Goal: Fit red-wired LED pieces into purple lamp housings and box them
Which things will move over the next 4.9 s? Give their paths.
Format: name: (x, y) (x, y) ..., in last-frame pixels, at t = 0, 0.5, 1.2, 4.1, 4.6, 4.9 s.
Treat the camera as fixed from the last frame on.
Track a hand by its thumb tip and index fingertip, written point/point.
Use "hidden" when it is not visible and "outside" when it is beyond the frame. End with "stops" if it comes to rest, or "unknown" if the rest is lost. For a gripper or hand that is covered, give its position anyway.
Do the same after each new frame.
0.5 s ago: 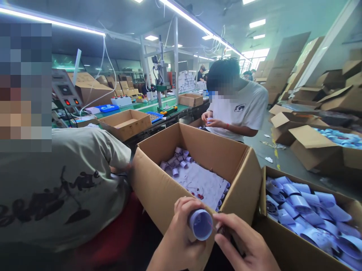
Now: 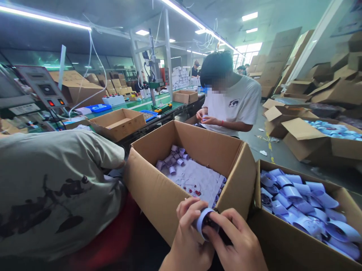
purple lamp housing: (206, 223) (207, 220) (218, 218) hidden hidden hidden
red-wired LED piece: (210, 223) (208, 221) (218, 221) hidden hidden hidden
left hand: (206, 229)/(199, 214) (205, 223)/(203, 216) (217, 226)/(203, 198) unknown
right hand: (209, 225)/(206, 219) (209, 216)/(206, 223) (221, 231)/(217, 207) unknown

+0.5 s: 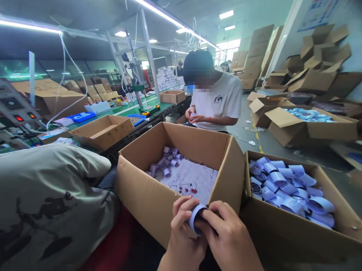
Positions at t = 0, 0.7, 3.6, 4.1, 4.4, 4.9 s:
purple lamp housing: (199, 219) (206, 217) hidden hidden hidden hidden
left hand: (198, 223)/(193, 217) (205, 225)/(191, 198) unknown
right hand: (200, 215)/(199, 222) (211, 228)/(205, 206) unknown

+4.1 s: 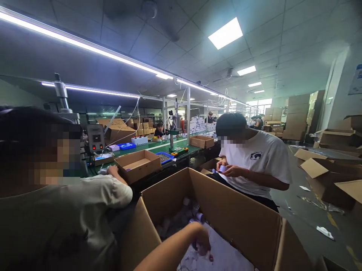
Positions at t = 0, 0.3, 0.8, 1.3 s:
purple lamp housing: hidden (213, 263) (209, 251) (204, 260)
red-wired LED piece: (210, 257) (213, 260) (219, 265) (211, 245)
left hand: (223, 229)/(221, 229) (215, 249)/(218, 247) (214, 260)/(211, 235) (207, 236)/(213, 241)

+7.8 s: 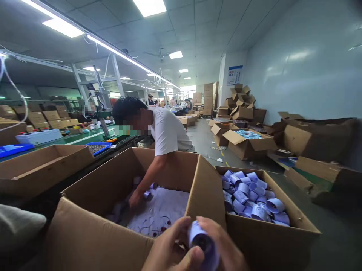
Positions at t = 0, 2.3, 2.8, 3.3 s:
purple lamp housing: hidden hidden (166, 198) (150, 263)
red-wired LED piece: hidden hidden (169, 224) outside

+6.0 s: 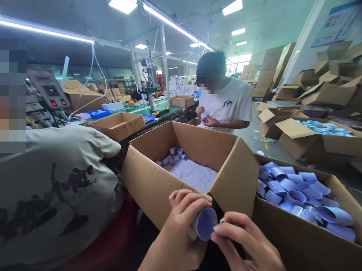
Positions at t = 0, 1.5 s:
purple lamp housing: (204, 223) (211, 219)
red-wired LED piece: (218, 227) (209, 218)
left hand: (203, 233)/(212, 211) (213, 245)/(213, 201)
right hand: (215, 232)/(212, 233) (203, 232)/(209, 198)

